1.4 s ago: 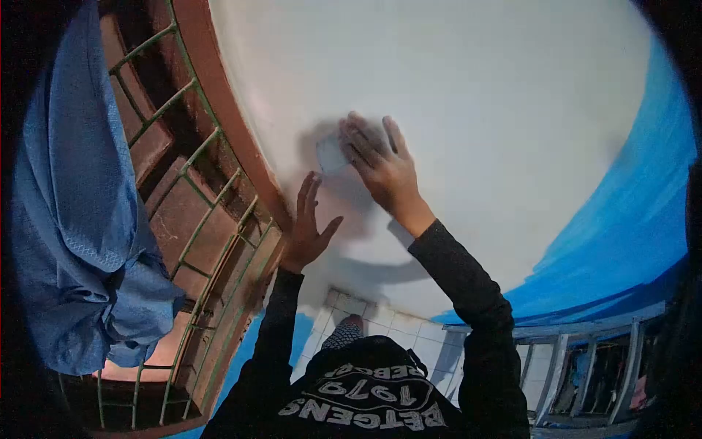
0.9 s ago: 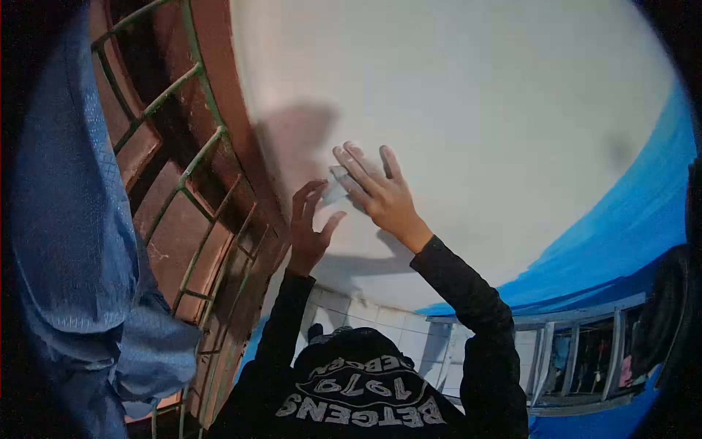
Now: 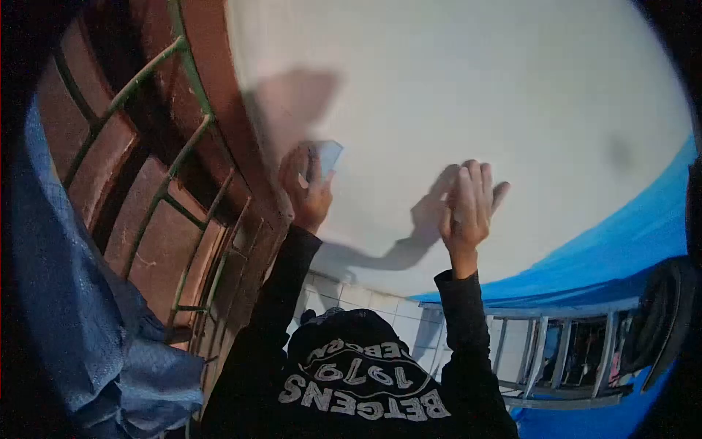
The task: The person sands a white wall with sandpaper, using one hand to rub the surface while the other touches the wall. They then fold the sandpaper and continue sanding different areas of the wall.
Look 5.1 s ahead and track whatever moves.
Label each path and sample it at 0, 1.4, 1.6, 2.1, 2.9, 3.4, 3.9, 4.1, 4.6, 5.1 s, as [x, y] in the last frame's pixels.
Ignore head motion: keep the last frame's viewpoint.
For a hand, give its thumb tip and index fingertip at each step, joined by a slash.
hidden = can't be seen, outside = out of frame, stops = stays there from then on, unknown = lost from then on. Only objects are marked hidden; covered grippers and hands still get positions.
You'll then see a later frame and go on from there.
small pale gray sandpaper sheet: [324, 157] [333, 189] [324, 186] [321, 186] [333, 189] [332, 199] [328, 204] [328, 211] [341, 223] [336, 221]
left hand: [321, 172]/[315, 152] [329, 201]/[323, 188] [334, 188]/[332, 187] [334, 185]/[331, 189] [337, 189]/[331, 185] [316, 192]/[315, 209] [319, 206]/[325, 207] [310, 207]/[310, 203] [329, 221]/[333, 207] [323, 230]/[335, 219]
right hand: [446, 196]/[457, 171] [449, 213]/[447, 190] [451, 209]/[448, 191] [445, 207]/[441, 199] [452, 208]/[449, 190] [355, 221]/[367, 202] [342, 196]/[335, 194] [340, 205]/[335, 201] [348, 215]/[344, 211] [342, 233]/[340, 230]

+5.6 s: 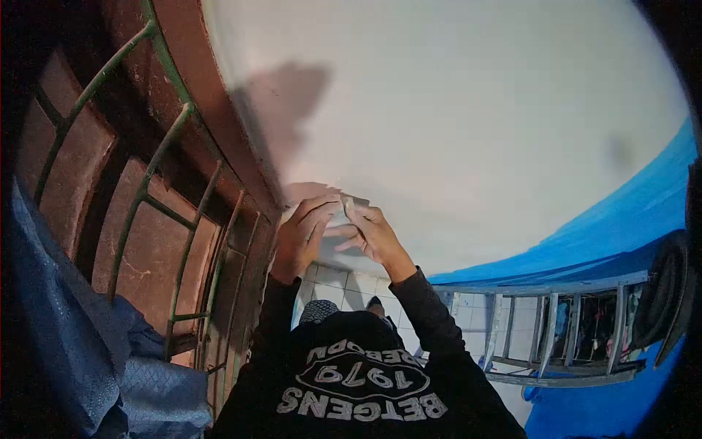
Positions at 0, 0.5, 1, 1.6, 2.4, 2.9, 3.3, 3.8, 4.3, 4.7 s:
small pale gray sandpaper sheet: [342, 210] [332, 223] [332, 218] [336, 222] [348, 169] [339, 186] [336, 178] [339, 165] [338, 141] [336, 159]
left hand: [326, 217]/[335, 205] [320, 225]/[327, 199] [329, 229]/[325, 207] [321, 224]/[320, 203] [338, 258]/[342, 249] [344, 277]/[350, 268] stops
right hand: [349, 206]/[330, 211] [345, 197]/[325, 194] [344, 213]/[339, 233] [349, 215]/[339, 222] [358, 183]/[337, 162] [351, 194]/[318, 178] [352, 188]/[320, 172] [354, 175]/[327, 148] [346, 170]/[324, 132] [343, 184]/[325, 155]

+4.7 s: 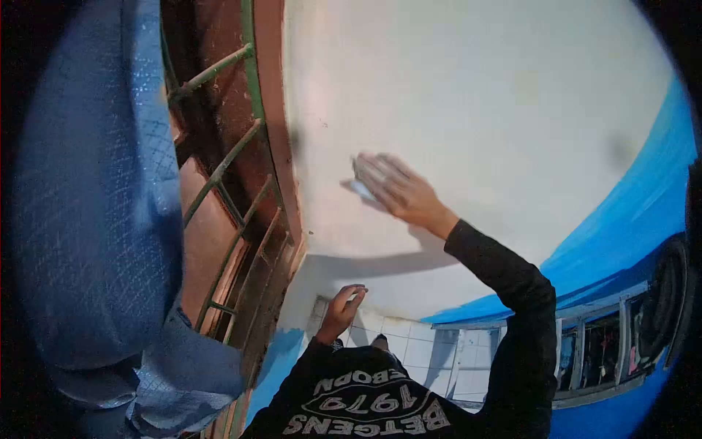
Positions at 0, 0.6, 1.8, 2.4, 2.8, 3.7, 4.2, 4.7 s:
small pale gray sandpaper sheet: [365, 183] [366, 191] [369, 182] [360, 219] [356, 219] [361, 201] [384, 166] [366, 181]
left hand: [362, 296]/[364, 291] [370, 295]/[372, 290] [369, 292]/[372, 288] [363, 290]/[364, 284] [358, 282]/[358, 275] [363, 282]/[364, 276] [351, 268]/[354, 255] [339, 243]/[346, 232]
right hand: [369, 205]/[358, 178] [377, 207]/[366, 185] [386, 204]/[374, 180] [373, 233]/[355, 219] [373, 231]/[360, 217] [376, 210]/[368, 201] [400, 184]/[389, 156] [384, 202]/[369, 179]

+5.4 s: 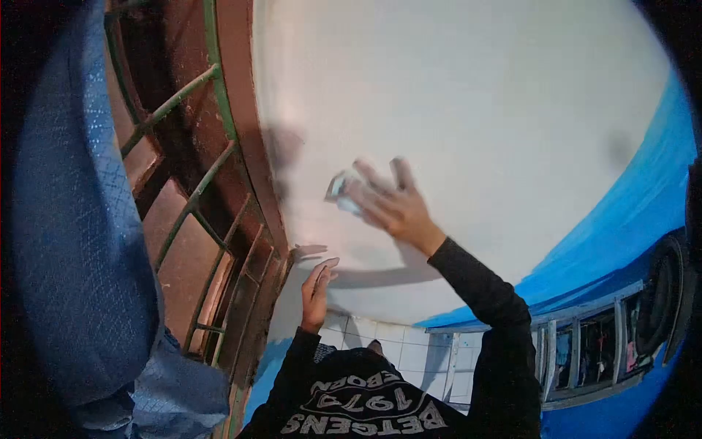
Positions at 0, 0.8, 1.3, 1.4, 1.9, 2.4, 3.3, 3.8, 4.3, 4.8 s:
small pale gray sandpaper sheet: [347, 193] [341, 224] [344, 200] [358, 177] [343, 208] [337, 228] [342, 194] [338, 217] [339, 234] [341, 239]
left hand: [326, 271]/[335, 261] [330, 279]/[339, 271] [324, 278]/[334, 271] [323, 280]/[333, 273] [317, 283]/[326, 276] [328, 285]/[336, 280] [326, 287]/[334, 282] [328, 282]/[336, 277] [329, 282]/[336, 279] [334, 286]/[341, 282]
right hand: [364, 211]/[351, 186] [355, 234]/[339, 221] [364, 215]/[347, 196] [369, 199]/[356, 174] [364, 221]/[352, 203] [352, 235]/[339, 221] [363, 212]/[347, 192] [356, 230]/[342, 214] [349, 250]/[334, 237] [353, 248]/[339, 237]

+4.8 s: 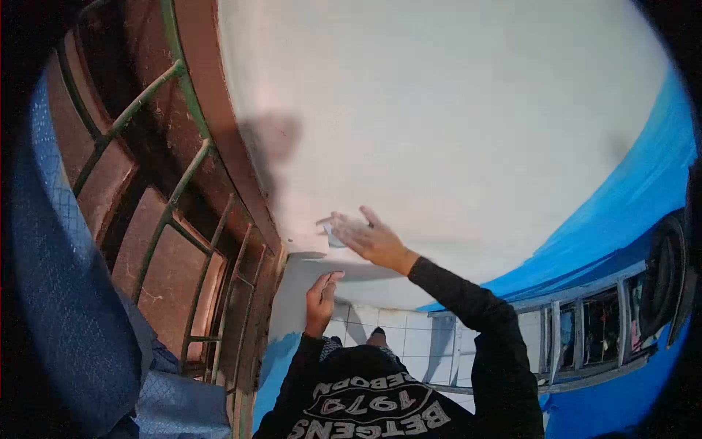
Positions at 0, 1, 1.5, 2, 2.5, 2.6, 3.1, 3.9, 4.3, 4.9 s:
small pale gray sandpaper sheet: [336, 232] [339, 228] [337, 258] [346, 272] [348, 265] [347, 264] [355, 188] [358, 199] [360, 201] [349, 215]
left hand: [332, 281]/[339, 276] [332, 282]/[338, 277] [333, 276]/[306, 252] [339, 276]/[341, 271] [339, 274]/[335, 263] [338, 274]/[333, 262] [340, 286]/[349, 280] [333, 294]/[342, 292] [339, 292]/[348, 290] [339, 287]/[350, 285]
right hand: [349, 241]/[333, 230] [356, 238]/[341, 224] [347, 273]/[343, 263] [363, 270]/[356, 270] [349, 276]/[347, 271] [349, 270]/[344, 270] [355, 204]/[340, 190] [359, 222]/[342, 204] [364, 222]/[347, 205] [354, 233]/[335, 219]

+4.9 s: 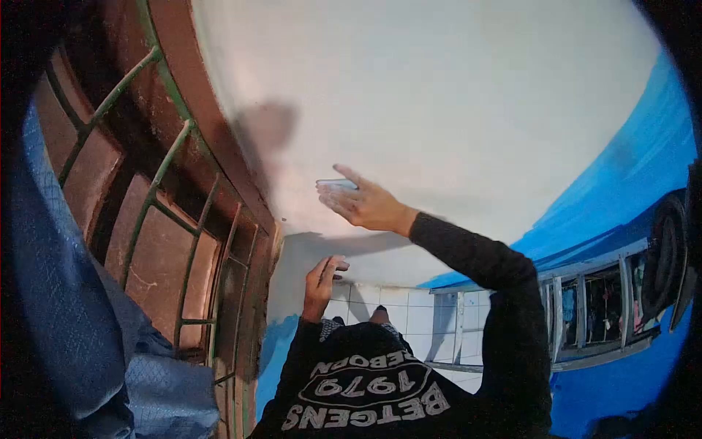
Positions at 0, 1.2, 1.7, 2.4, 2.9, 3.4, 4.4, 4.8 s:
small pale gray sandpaper sheet: [338, 188] [339, 183] [333, 183] [369, 187] [343, 186] [313, 176] [368, 202] [370, 201]
left hand: [332, 262]/[343, 261] [322, 269]/[321, 256] [313, 279]/[317, 271] [317, 277]/[323, 272] [315, 279]/[322, 276] [304, 226]/[298, 203] [341, 215]/[301, 193] unknown
right hand: [344, 206]/[324, 193] [347, 203]/[327, 195] [344, 200]/[318, 193] [370, 199]/[344, 193] [343, 203]/[321, 194] [321, 202]/[300, 185] [360, 218]/[344, 200] [344, 215]/[334, 196]

